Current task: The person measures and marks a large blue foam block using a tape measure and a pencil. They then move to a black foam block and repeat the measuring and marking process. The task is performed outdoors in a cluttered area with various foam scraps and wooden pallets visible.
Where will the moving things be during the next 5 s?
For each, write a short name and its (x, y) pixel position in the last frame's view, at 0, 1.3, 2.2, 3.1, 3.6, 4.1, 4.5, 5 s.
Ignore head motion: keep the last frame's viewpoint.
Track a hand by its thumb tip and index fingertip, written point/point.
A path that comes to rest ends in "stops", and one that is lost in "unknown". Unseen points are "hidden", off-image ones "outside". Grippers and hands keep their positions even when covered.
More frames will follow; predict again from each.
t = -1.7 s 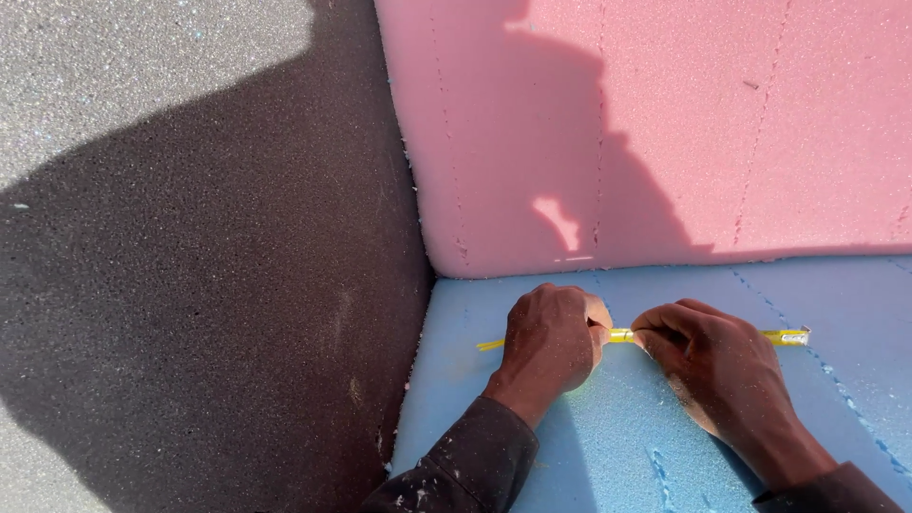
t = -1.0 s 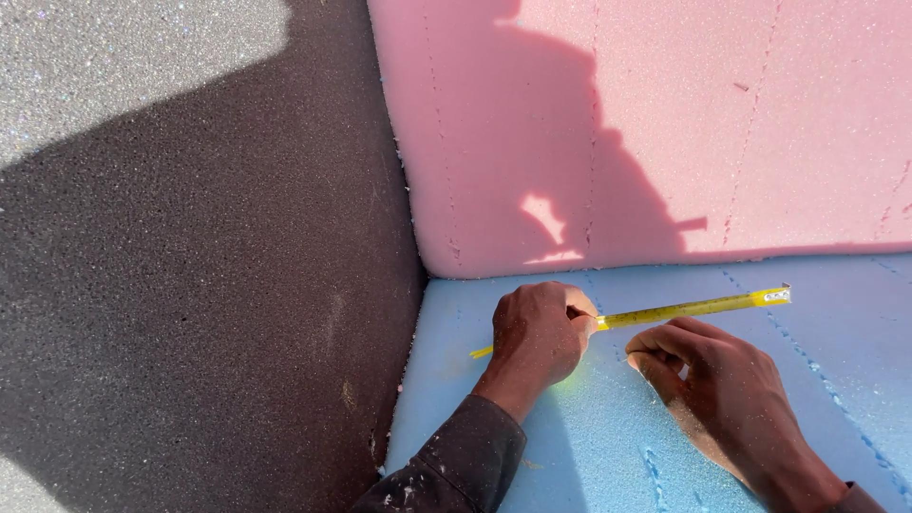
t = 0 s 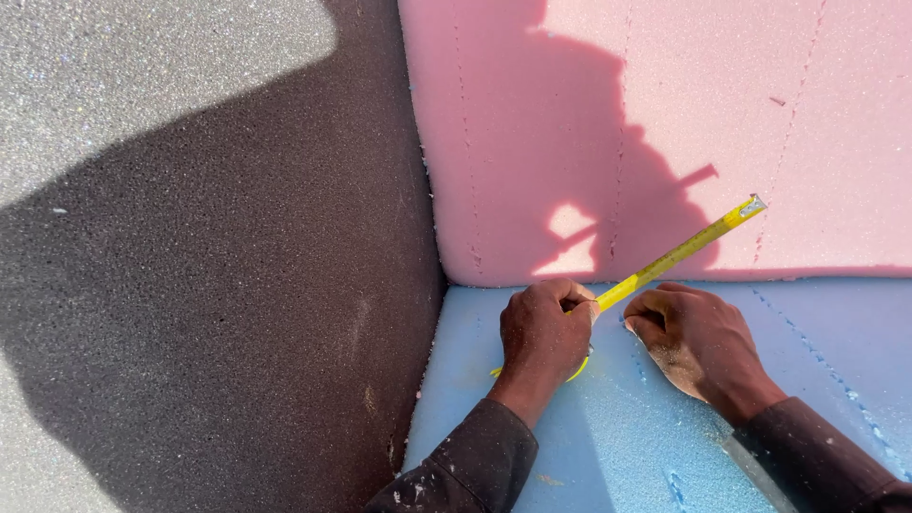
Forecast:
yellow tape measure: (621, 291) (661, 399) (644, 353) (639, 342) (534, 330) (532, 349) (524, 369) (482, 402)
small metal nail: (623, 319) (725, 450) (668, 437) (649, 394) (710, 466) (697, 425) (622, 406) (623, 398)
left hand: (588, 305)/(592, 314) (616, 390)/(627, 398) (609, 361)/(611, 370) (591, 353)/(599, 363) (481, 337)/(499, 333) (495, 349)/(509, 353) (486, 362)/(504, 368) (405, 413)/(423, 421)
right hand: (636, 317)/(630, 319) (742, 455)/(737, 444) (688, 439)/(674, 432) (671, 402)/(659, 407) (726, 487)/(726, 464) (716, 441)/(706, 429) (638, 405)/(628, 398) (645, 395)/(632, 401)

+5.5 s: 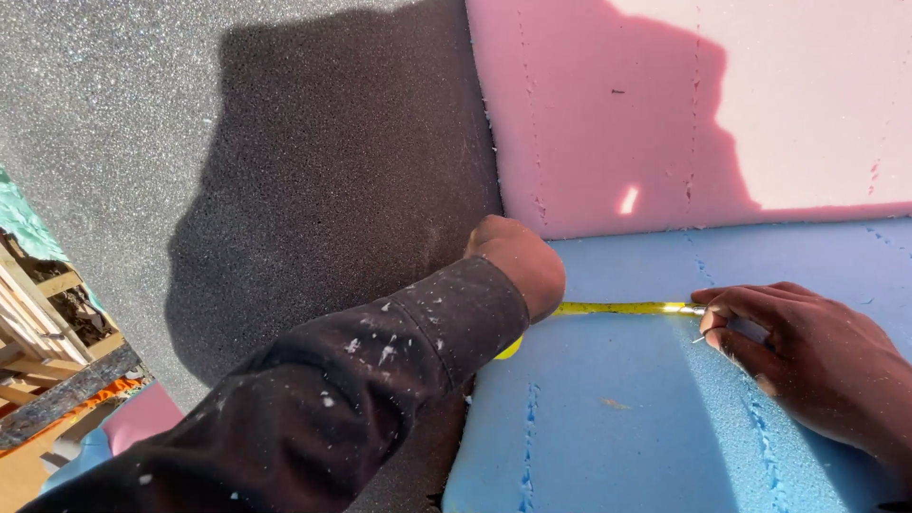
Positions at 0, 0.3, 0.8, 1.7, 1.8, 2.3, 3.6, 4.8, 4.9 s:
yellow tape measure: (581, 308) (572, 307) (585, 313) (587, 163) (588, 192) (511, 284) (530, 418) (517, 422) (517, 428)
small metal nail: (700, 339) (700, 337) (715, 334) (555, 320) (548, 318) hidden hidden (578, 304) (576, 334)
left hand: (514, 291)/(520, 311) (522, 283)/(519, 287) (530, 287)/(536, 286) (517, 141)/(551, 114) (531, 166)/(545, 140) (492, 342)/(499, 331) (518, 481)/(533, 437) (510, 468)/(519, 438) (508, 464)/(517, 434)
right hand: (718, 331)/(689, 304) (717, 328)/(711, 332) (731, 323)/(715, 325) (566, 315)/(562, 320) (560, 319)/(558, 321) (568, 321)/(575, 327) (572, 245)/(566, 259) (614, 295)/(595, 292) (623, 347)/(587, 344)

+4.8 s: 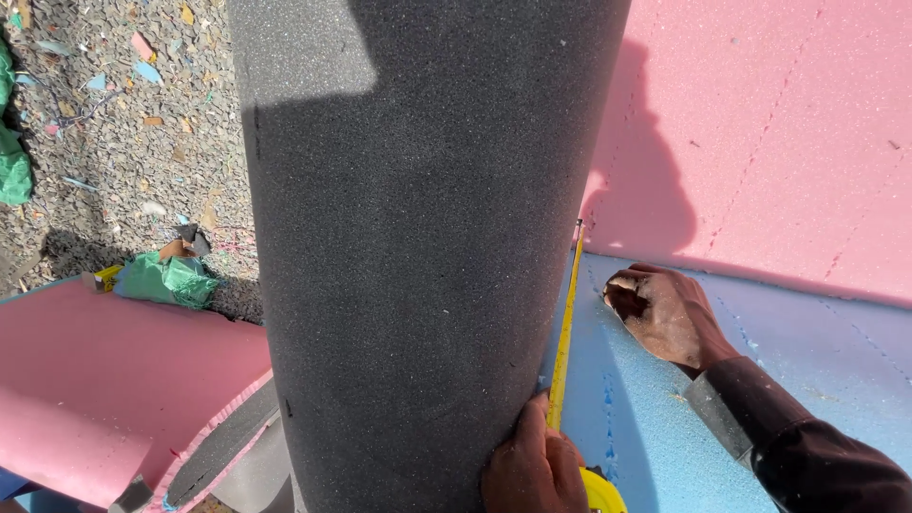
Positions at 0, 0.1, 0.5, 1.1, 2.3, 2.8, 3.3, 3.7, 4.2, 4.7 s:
yellow tape measure: (559, 385) (560, 389) (564, 395) (558, 396) (514, 429) (539, 411) (530, 404) (547, 401) (476, 409) (367, 312)
small metal nail: (603, 295) (607, 319) hidden hidden (646, 469) (665, 468) (580, 474) (508, 479) (412, 486) (423, 426)
left hand: (552, 423)/(553, 400) (554, 419)/(553, 396) (559, 420)/(555, 396) (553, 416)/(550, 390) (456, 461)/(472, 439) (476, 448)/(474, 425) (467, 430)/(464, 417) (471, 433)/(466, 418) (438, 421)/(431, 405) (310, 283)/(338, 279)
right hand: (640, 292)/(619, 287) (648, 335)/(616, 328) (649, 290)/(628, 266) (620, 336)/(607, 335) (657, 481)/(667, 471) (665, 474)/(670, 476) (663, 488)/(672, 473) (662, 490)/(672, 473) (397, 491)/(400, 486) (418, 436)/(422, 434)

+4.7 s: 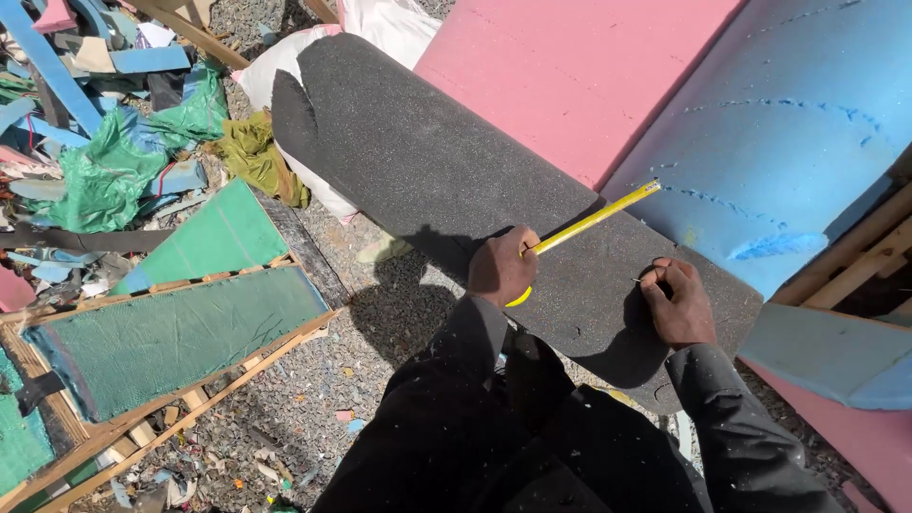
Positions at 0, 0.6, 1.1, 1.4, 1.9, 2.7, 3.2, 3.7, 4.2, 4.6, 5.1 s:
yellow tape measure: (553, 242) (518, 186) (433, 150) (419, 122) (360, 48) (370, 31) (406, 63) (412, 82) stops
small metal nail: (640, 281) (649, 264) (650, 262) (584, 218) (433, 119) (453, 121) (483, 131) (482, 128) (466, 100) (455, 122) (461, 119)
left hand: (530, 255)/(535, 250) (484, 180)/(488, 187) (404, 134)/(408, 142) (390, 107)/(392, 115) (334, 39)/(336, 44) (343, 18)/(348, 29) (385, 49)/(390, 56) (391, 67)/(392, 74) (397, 68)/(401, 76) (400, 72)/(404, 76) (393, 68)/(397, 70)
right hand: (644, 284)/(646, 286) (657, 272)/(654, 277) (658, 265)/(658, 267) (588, 221)/(586, 228) (436, 122)/(440, 128) (457, 123)/(458, 129) (487, 130)/(488, 133) (486, 126)/(487, 131) (469, 96)/(467, 104) (458, 119)/(455, 122) (466, 118)/(461, 124)

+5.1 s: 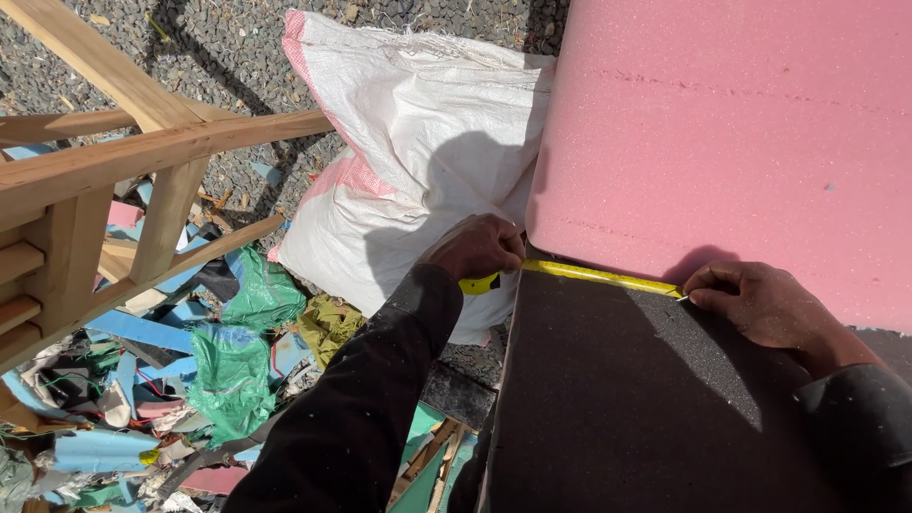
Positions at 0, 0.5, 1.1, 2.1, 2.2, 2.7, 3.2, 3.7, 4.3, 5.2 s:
yellow tape measure: (559, 269) (559, 272) (566, 272) (574, 274) (573, 273) (573, 274) (575, 275) (577, 276) (572, 298) (577, 341)
small metal nail: (683, 298) (692, 297) (723, 265) (707, 302) (705, 303) hidden hidden hidden hidden hidden
left hand: (512, 267)/(520, 265) (513, 270)/(514, 277) (517, 272)/(517, 277) (520, 272)/(516, 278) (520, 272)/(514, 278) (519, 274)/(510, 280) (525, 272)/(522, 281) (526, 272)/(523, 281) (522, 293)/(519, 305) (517, 341)/(510, 354)
right hand: (693, 296)/(687, 307) (702, 294)/(694, 309) (736, 270)/(723, 275) (722, 301)/(712, 301) (722, 303)/(712, 305) (716, 299)/(722, 295) (724, 304)/(716, 300) (723, 312)/(721, 307) (728, 326)/(737, 337) (771, 383)/(774, 401)

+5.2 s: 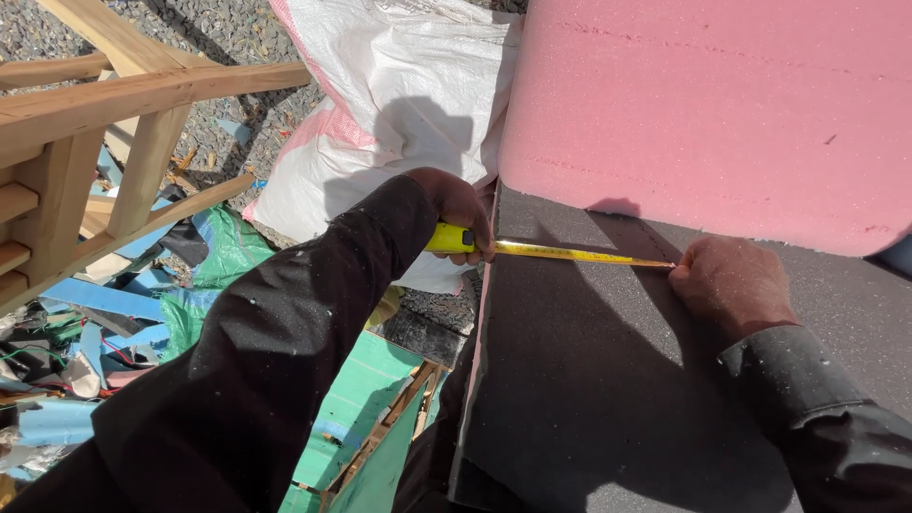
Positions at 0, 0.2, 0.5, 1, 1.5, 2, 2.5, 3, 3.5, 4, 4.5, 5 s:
yellow tape measure: (539, 251) (537, 260) (537, 277) (535, 326) (536, 359) (526, 372) (522, 393) (516, 424) (509, 448) (503, 461) (499, 480) (501, 474)
left hand: (491, 252)/(485, 264) (489, 261)/(483, 273) (482, 278)/(479, 290) (473, 334)/(468, 344) (461, 364)/(451, 369) (453, 363)/(452, 364) (440, 345)/(446, 326) (444, 426)/(450, 431) (430, 453)/(448, 452) (431, 461)/(433, 452) (425, 482)/(422, 482) (424, 474)/(426, 468)
right hand: (680, 271)/(683, 286) (685, 281)/(686, 293) (694, 300)/(696, 315) (714, 352)/(713, 362) (723, 402)/(727, 413) (720, 434)/(725, 432) (709, 476)/(717, 474) (705, 490)/(714, 489) (704, 510)/(704, 509) outside outside outside

